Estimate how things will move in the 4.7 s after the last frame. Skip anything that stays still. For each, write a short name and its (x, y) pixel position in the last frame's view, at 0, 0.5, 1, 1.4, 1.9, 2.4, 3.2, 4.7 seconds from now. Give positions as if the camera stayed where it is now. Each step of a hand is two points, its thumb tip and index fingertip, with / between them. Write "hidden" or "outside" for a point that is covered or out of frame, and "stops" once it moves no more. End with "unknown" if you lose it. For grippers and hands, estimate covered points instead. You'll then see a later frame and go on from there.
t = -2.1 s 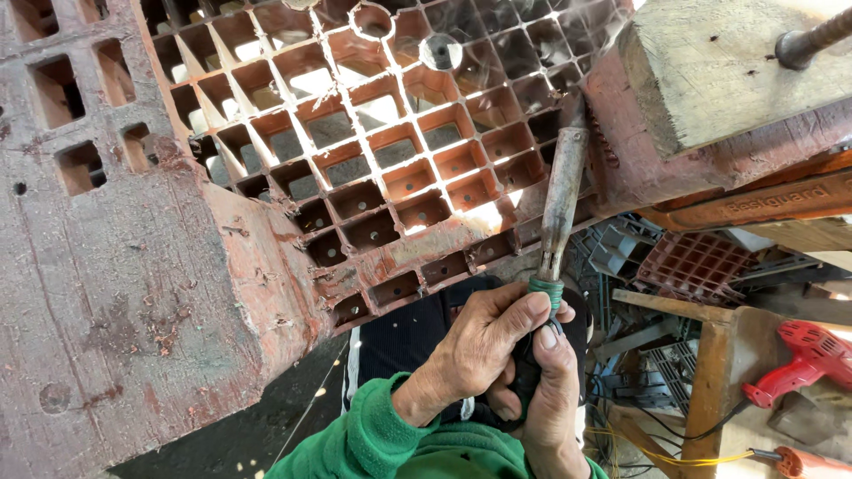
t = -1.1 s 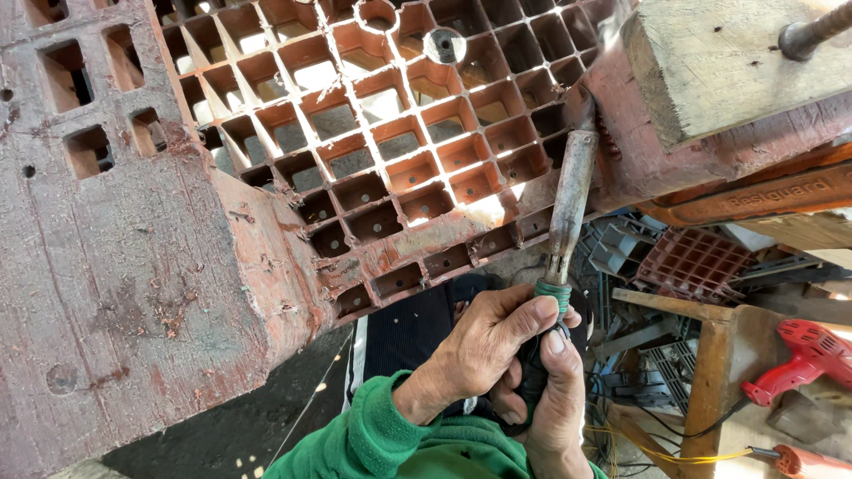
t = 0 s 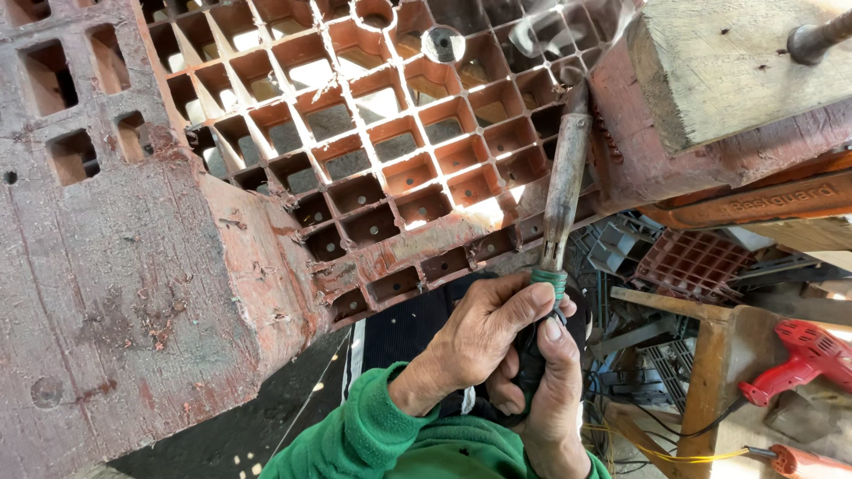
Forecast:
soldering iron with green and black handle: (554, 242) (570, 276) (574, 268) (570, 261) (575, 267) (569, 265) (548, 243) (590, 253)
left hand: (540, 289)/(566, 301) (553, 329)/(574, 337) (564, 323)/(578, 328) (553, 311)/(577, 324) (557, 319)/(579, 325) (567, 354)/(565, 323) (545, 342)/(544, 296) (601, 345)/(580, 282)
right hand: (559, 323)/(515, 363) (566, 357)/(524, 370) (576, 344)/(529, 383) (571, 339)/(527, 360) (574, 349)/(531, 369) (595, 359)/(545, 335) (838, 213)/outside outside

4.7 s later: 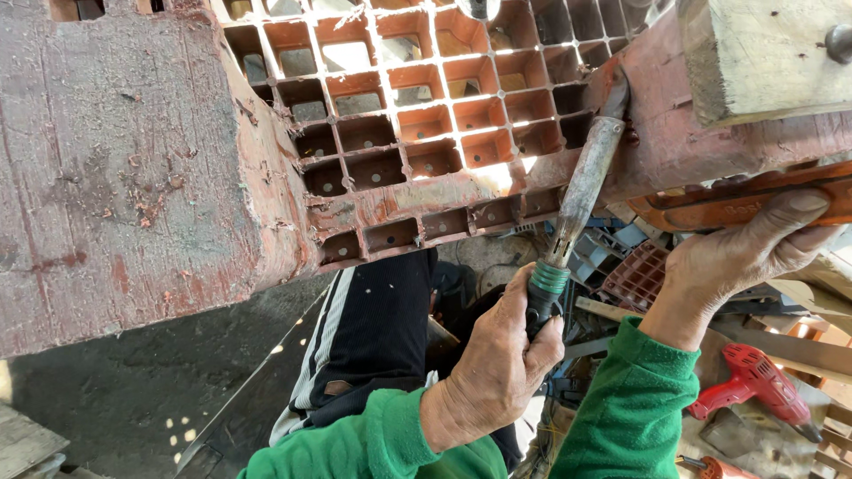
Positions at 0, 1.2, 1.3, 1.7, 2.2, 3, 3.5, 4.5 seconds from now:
soldering iron with green and black handle: (563, 237) (565, 212) (567, 217) (562, 219) (559, 219) (561, 215) (559, 235) (564, 260)
left hand: (562, 329)/(549, 264) (564, 307)/(566, 274) (565, 311)/(568, 274) (561, 312)/(554, 279) (561, 311)/(549, 274) (559, 308)/(561, 281) (560, 329)/(555, 297) (557, 354)/(552, 328)
right hand: (808, 211)/(841, 170) (804, 207)/(820, 170) (800, 209)/(818, 169) (802, 205)/(798, 178) (803, 202)/(794, 182) (808, 206)/(834, 160) (804, 204)/(839, 165) (802, 207)/(831, 161)

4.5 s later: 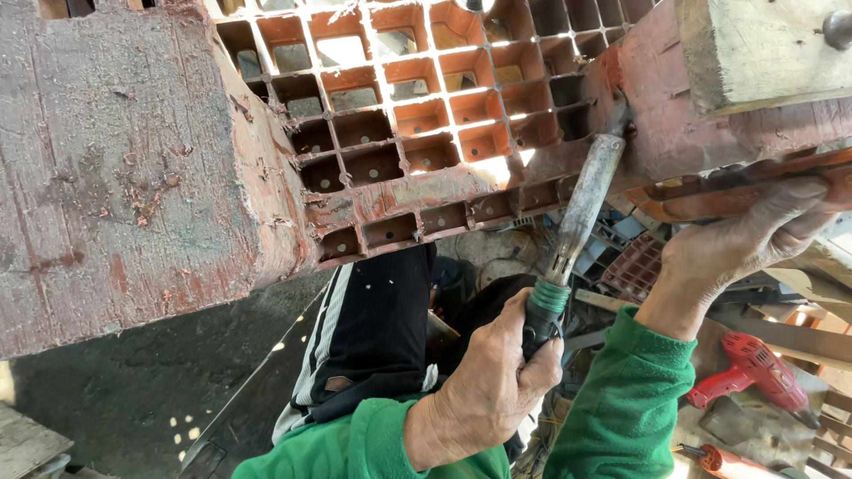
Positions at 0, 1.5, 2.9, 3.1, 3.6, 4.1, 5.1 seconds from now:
soldering iron with green and black handle: (564, 255) (572, 264) (559, 268) (565, 262) (562, 277) (559, 315) (556, 278)
left hand: (559, 350)/(553, 324) (569, 363)/(561, 335) (576, 321)/(540, 301) (565, 367)/(553, 330) (582, 399)/(566, 321) (531, 476)/(520, 334) (493, 92)/(486, 95)
right hand: (803, 200)/(832, 154) (800, 195)/(828, 153) (564, 324)/(525, 309) (576, 350)/(538, 325) (565, 378)/(523, 326) (510, 396)/(522, 346) (514, 347)/(514, 319)

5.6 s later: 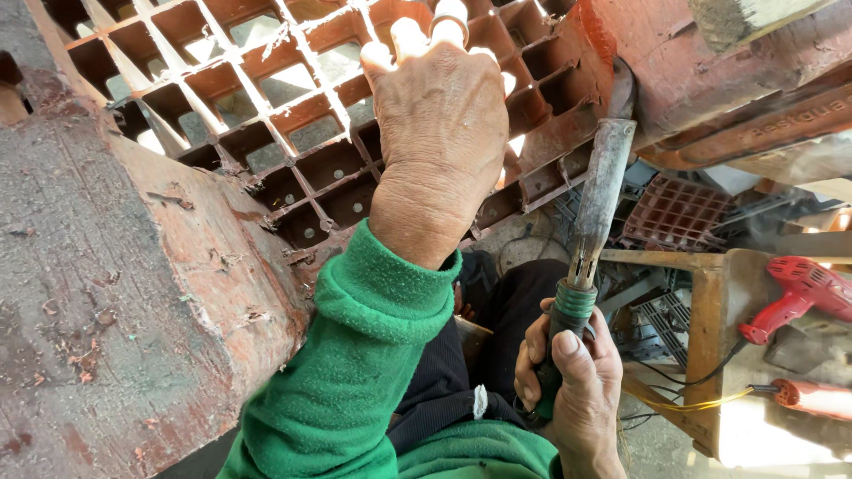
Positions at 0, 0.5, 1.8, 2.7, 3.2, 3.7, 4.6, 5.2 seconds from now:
soldering iron with green and black handle: (586, 250) (570, 239) (578, 237) (572, 218) (563, 210) (568, 206) (581, 239) (566, 230)
left hand: (495, 88)/(478, 91) (518, 100)/(478, 94) (517, 101)/(482, 90) (507, 102)/(486, 88) (503, 101)/(489, 94) (508, 97)/(492, 93) (510, 95)/(480, 89) (527, 170)/(474, 91)
right hand: (568, 336)/(550, 303) (558, 319)/(540, 294) (562, 318)/(544, 289) (558, 302)/(540, 275) (557, 293)/(536, 270) (554, 292)/(537, 267) (569, 323)/(546, 295) (566, 316)/(539, 289)

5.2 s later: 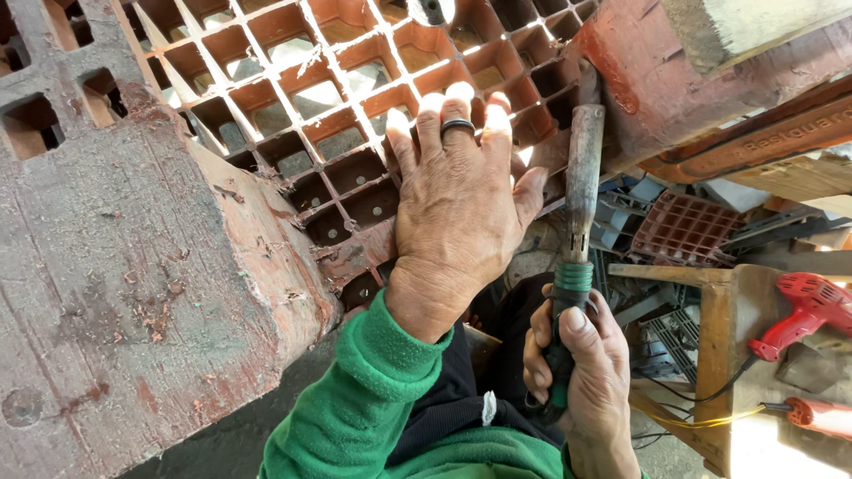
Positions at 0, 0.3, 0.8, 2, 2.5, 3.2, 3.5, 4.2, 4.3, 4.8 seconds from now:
soldering iron with green and black handle: (578, 233) (579, 232) (590, 257) (592, 271) (601, 273) (589, 241) (583, 237) (551, 304) (542, 312) (579, 305)
left hand: (542, 176)/(494, 105) (549, 188)/(504, 109) (553, 240)/(544, 201) (569, 340)/(581, 315) (571, 338)/(586, 316) (561, 308)/(573, 290) (555, 301)/(572, 286) (577, 403)/(562, 363) (574, 398)/(558, 362) (589, 386)/(594, 362)
right hand: (578, 312)/(552, 289) (568, 311)/(554, 288) (579, 341)/(560, 310) (589, 348)/(569, 325) (591, 350)/(578, 319) (591, 320)/(564, 311) (581, 315)/(565, 297) (536, 385)/(576, 353) (527, 395)/(573, 360) (559, 389)/(598, 336)

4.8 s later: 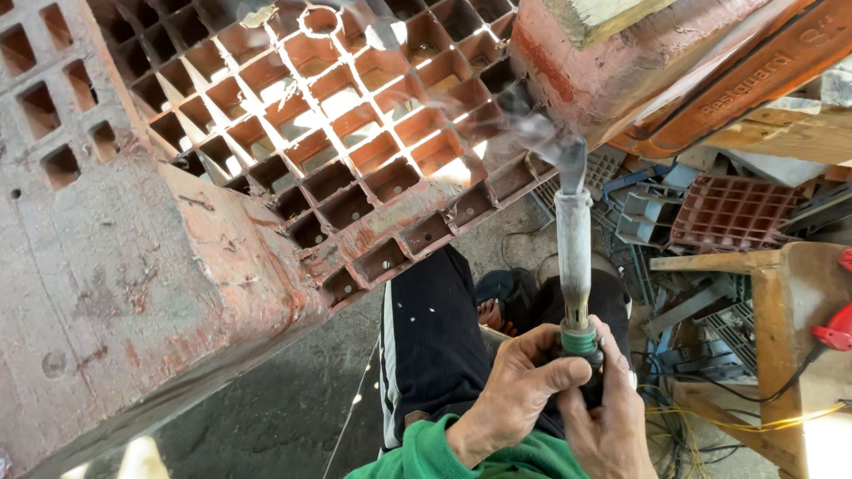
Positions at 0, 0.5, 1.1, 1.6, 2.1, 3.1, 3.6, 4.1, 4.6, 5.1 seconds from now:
soldering iron with green and black handle: (575, 293) (580, 266) (582, 268) (612, 262) (591, 249) (575, 271) (580, 278) (583, 276) (601, 279) (604, 274)
left hand: (581, 368)/(591, 347) (586, 335)/(602, 316) (584, 333)/(599, 315) (594, 327)/(612, 316) (581, 314)/(594, 308) (574, 333)/(600, 319) (578, 343)/(603, 331) (583, 337)/(614, 325) (611, 338)/(643, 326) (616, 335)/(644, 323)
right hand: (567, 380)/(602, 324) (577, 362)/(622, 300) (577, 359)/(630, 301) (625, 324)/(639, 296) (604, 327)/(624, 289) (587, 354)/(602, 305) (589, 365)/(605, 317) (594, 365)/(624, 310) (621, 371)/(654, 312) (623, 365)/(658, 307)

